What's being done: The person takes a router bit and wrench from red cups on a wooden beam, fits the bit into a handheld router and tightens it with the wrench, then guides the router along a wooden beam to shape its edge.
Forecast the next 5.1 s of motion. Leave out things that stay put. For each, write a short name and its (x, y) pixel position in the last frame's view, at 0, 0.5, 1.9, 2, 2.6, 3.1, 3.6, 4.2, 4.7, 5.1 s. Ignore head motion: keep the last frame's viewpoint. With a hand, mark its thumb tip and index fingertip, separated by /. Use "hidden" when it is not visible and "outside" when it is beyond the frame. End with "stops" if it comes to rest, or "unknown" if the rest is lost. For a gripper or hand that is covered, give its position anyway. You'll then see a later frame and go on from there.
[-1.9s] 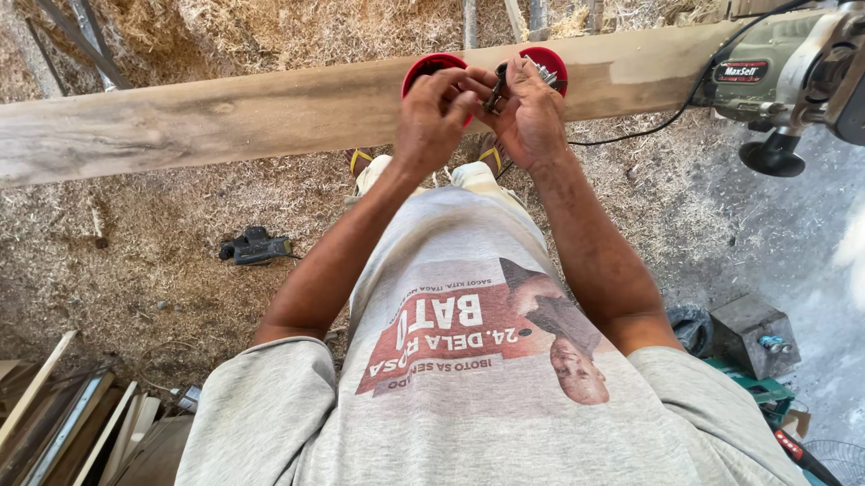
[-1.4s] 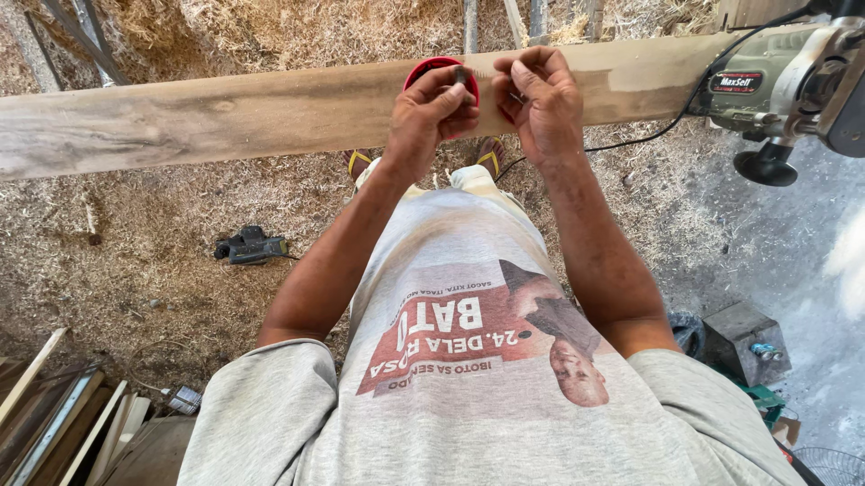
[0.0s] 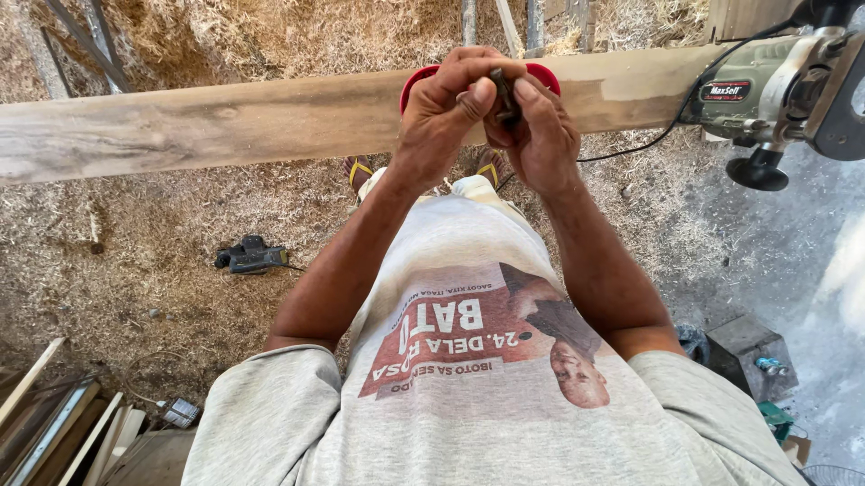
dark metal router bit: (506, 105) (474, 140) (577, 91) (580, 95) (607, 167) (647, 175) (741, 183) (805, 176) (798, 159) (743, 146)
small dark metal collet sleeve: (497, 80) (429, 6) (628, 125) (629, 130) (628, 201) (666, 219) (737, 207) (792, 210) (786, 190) (772, 185)
left hand: (487, 84)/(511, 72) outside (574, 69)/(600, 75) (581, 72)/(606, 80) (608, 145)/(638, 156) (650, 155)/(675, 167) (743, 161)/(764, 181) (807, 155)/(833, 177) (789, 137)/(820, 161) (737, 123)/(754, 144)
right hand: (524, 84)/(494, 98) (490, 135)/(491, 147) (616, 131)/(642, 112) (614, 134)/(641, 126) (612, 204)/(639, 202) (655, 223)/(682, 218) (723, 216)/(757, 205) (775, 221)/(813, 212) (770, 198)/(804, 186) (761, 190)/(782, 183)

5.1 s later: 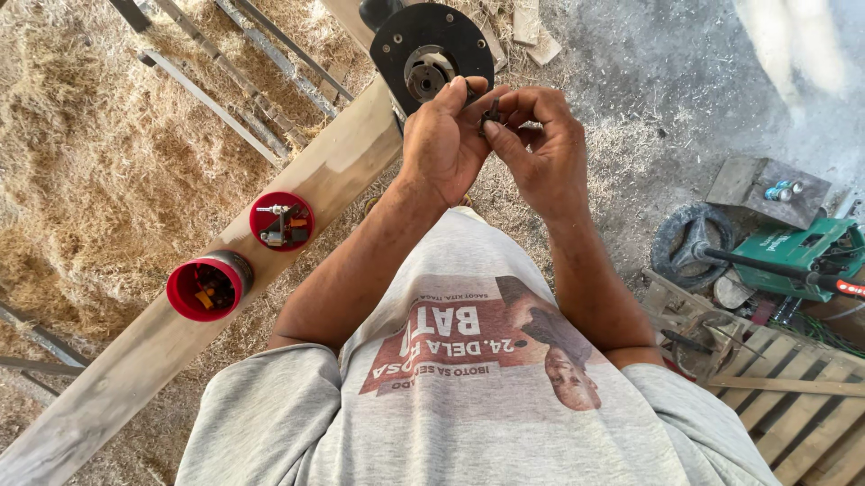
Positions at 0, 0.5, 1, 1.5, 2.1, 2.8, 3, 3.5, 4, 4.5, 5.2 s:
dark metal router bit: (472, 92) (467, 80) (467, 88) (483, 113) (495, 114) (545, 56) (543, 54) (512, 58) (442, 57) (388, 76) (393, 108)
small dark metal collet sleeve: (492, 116) (494, 111) (493, 115) (503, 132) (485, 122) (435, 100) (445, 102) (444, 101) (401, 113) (367, 121) (381, 120)
left hand: (451, 82)/(478, 84) (444, 72)/(480, 69) (445, 79)/(480, 80) (458, 99)/(494, 101) (464, 96)/(492, 98) (415, 87)/(437, 83) (422, 90)/(447, 85) (415, 95)/(442, 84) (372, 114)/(397, 94) (340, 127)/(361, 100) (362, 121)/(371, 99)
right hand: (488, 125)/(498, 109) (485, 123)/(499, 104) (484, 129)/(496, 85) (518, 102)/(522, 97) (499, 124)/(507, 93) (552, 69)/(563, 33) (558, 58)/(560, 29) (533, 51)/(525, 34) (461, 33)/(455, 37) (401, 44)/(401, 52) (394, 126)/(385, 93)

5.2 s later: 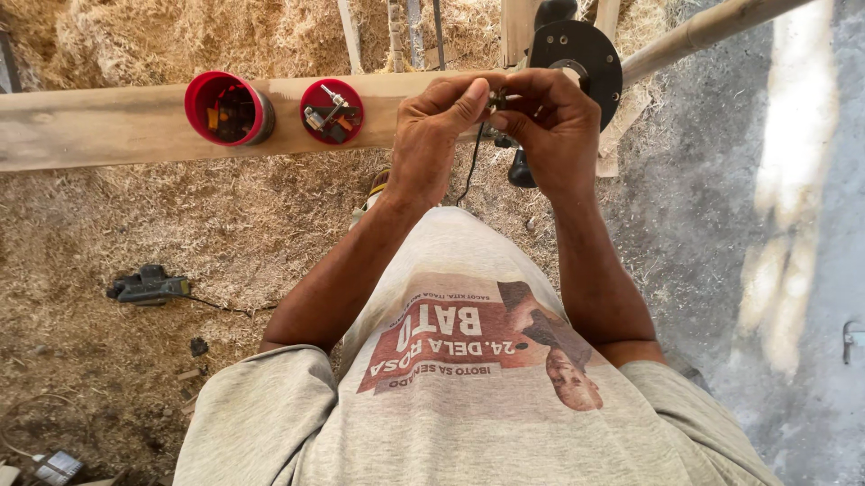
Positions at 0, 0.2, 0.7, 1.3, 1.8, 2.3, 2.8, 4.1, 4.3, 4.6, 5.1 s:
dark metal router bit: (506, 99) (515, 100) (522, 114) (534, 122) (552, 140) (545, 141) (549, 153) (519, 171) (534, 169) stops
small dark metal collet sleeve: (492, 99) (503, 104) (486, 93) (516, 110) (533, 137) (527, 137) (530, 157) (506, 169) (517, 168) stops
left hand: (479, 87)/(497, 77) (488, 99)/(505, 86) (466, 92)/(484, 73) (499, 111)/(513, 94) (522, 143)/(531, 121) (521, 142)/(529, 119) (506, 151)/(512, 148) (499, 171)/(503, 165) (505, 169)/(513, 162) (497, 170)/(499, 154) (500, 174)/(505, 163)
right hand: (495, 112)/(509, 82) (500, 115)/(522, 87) (519, 133)/(554, 109) (527, 141)/(554, 118) (544, 143)/(563, 124) (539, 151)/(562, 127) (555, 167)/(571, 125) (509, 174)/(518, 151) (528, 176)/(537, 153) (521, 170)/(534, 149) (521, 180)/(532, 154)

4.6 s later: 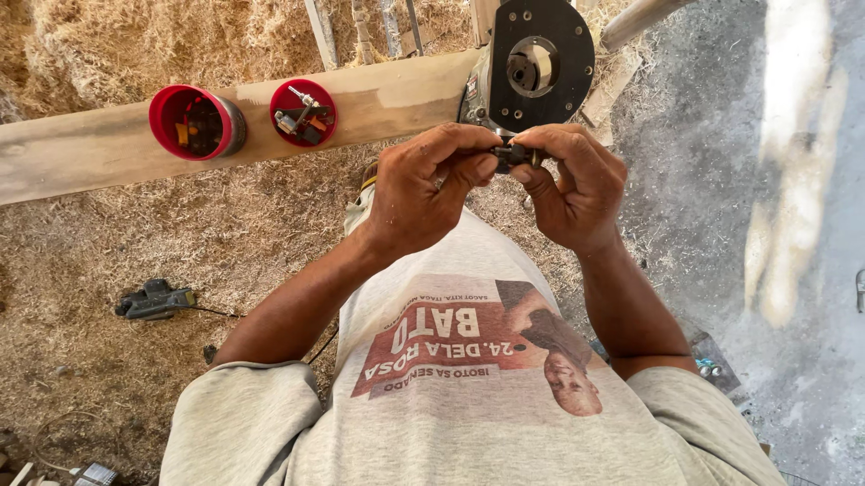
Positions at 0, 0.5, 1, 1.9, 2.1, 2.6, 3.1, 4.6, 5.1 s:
handheld router with black base plate: (534, 65) (534, 65) (534, 65) (529, 98) (527, 91) (512, 71) (509, 58) (517, 75) (519, 78)
dark metal router bit: (519, 157) (525, 160) (543, 112) (529, 100) (529, 95) (511, 68) (495, 62) (506, 79) (507, 85)
small dark metal collet sleeve: (503, 157) (508, 159) (530, 109) hidden hidden hidden hidden hidden hidden
left hand: (489, 162)/(490, 145) (493, 165)/(497, 153) (490, 129)/(492, 118) (512, 76)/(497, 106) (513, 77)/(494, 101) (491, 57)/(481, 77) (481, 60)/(468, 77) (490, 73)/(479, 90) (490, 76)/(478, 90)
right hand: (514, 160)/(526, 136) (514, 170)/(524, 142) (541, 116)/(549, 107) (532, 109)/(526, 98) (524, 108)/(523, 93) (514, 87)/(500, 71) (544, 24)/(540, 18) (490, 110)/(506, 79) (489, 110)/(509, 81)

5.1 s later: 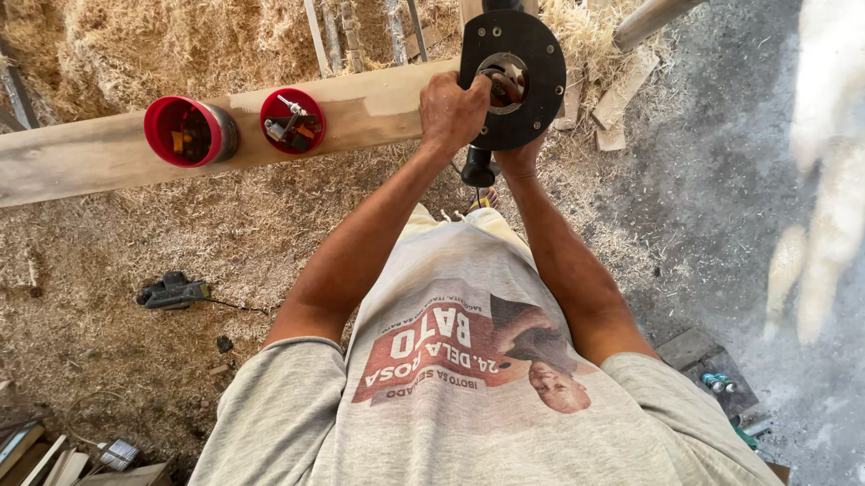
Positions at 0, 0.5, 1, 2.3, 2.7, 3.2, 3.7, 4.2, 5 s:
dark metal router bit: (499, 86) (497, 88) (498, 88) (495, 88) (495, 89) (500, 89) (505, 90) (515, 93) (515, 95)
left hand: (481, 78)/(471, 92) (481, 83)/(474, 99) (480, 83)/(472, 95) (479, 79)/(473, 70) (483, 88)/(487, 89) (487, 84)/(487, 85) (492, 85)/(493, 83) (505, 87)/(502, 84) (506, 97)/(503, 85)
right hand: (483, 111)/(503, 82) (483, 110)/(507, 77) (487, 100)/(503, 77) (478, 110)/(510, 82) (511, 109)/(526, 86) (485, 110)/(518, 84) (498, 104)/(534, 83) (505, 106)/(551, 88) (502, 106)/(534, 83)

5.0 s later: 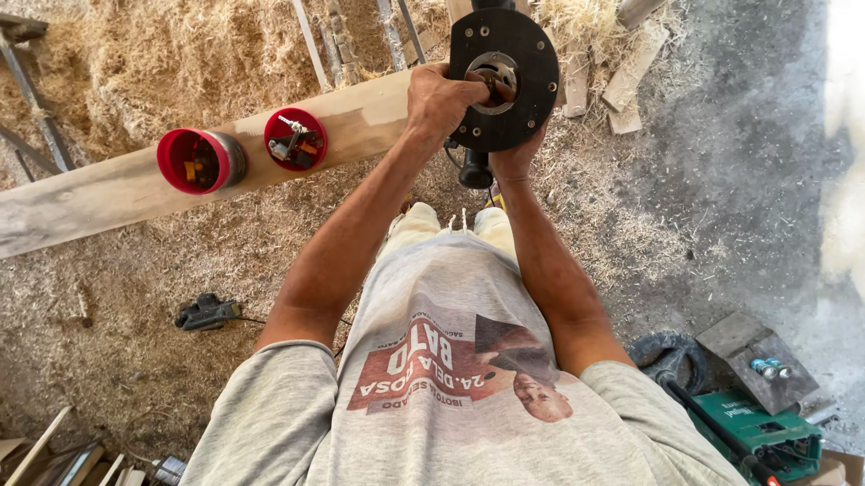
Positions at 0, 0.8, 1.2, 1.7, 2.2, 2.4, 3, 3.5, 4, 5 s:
handheld router with black base plate: (499, 82) (495, 80) (500, 78) (502, 69) (506, 72) (508, 72) (515, 72) (510, 76) (518, 77) (515, 93)
dark metal router bit: (493, 89) (489, 86) (493, 82) (497, 74) (499, 78) (501, 79) (510, 80) (497, 81) (508, 78) (512, 93)
left hand: (482, 92)/(479, 81) (479, 89)/(475, 76) (483, 84)/(481, 76) (484, 79)/(482, 70) (486, 78)/(481, 73) (489, 83)/(485, 71) (499, 81)/(491, 74) (457, 64)/(469, 60) (506, 104)/(517, 70) (514, 118)/(520, 88)
right hand: (482, 101)/(511, 75) (473, 104)/(504, 74) (479, 103)/(501, 73) (486, 91)/(505, 70) (490, 91)/(518, 67) (491, 94)/(517, 72) (496, 102)/(517, 78) (539, 119)/(543, 104) (519, 97)/(520, 71) (505, 113)/(511, 90)

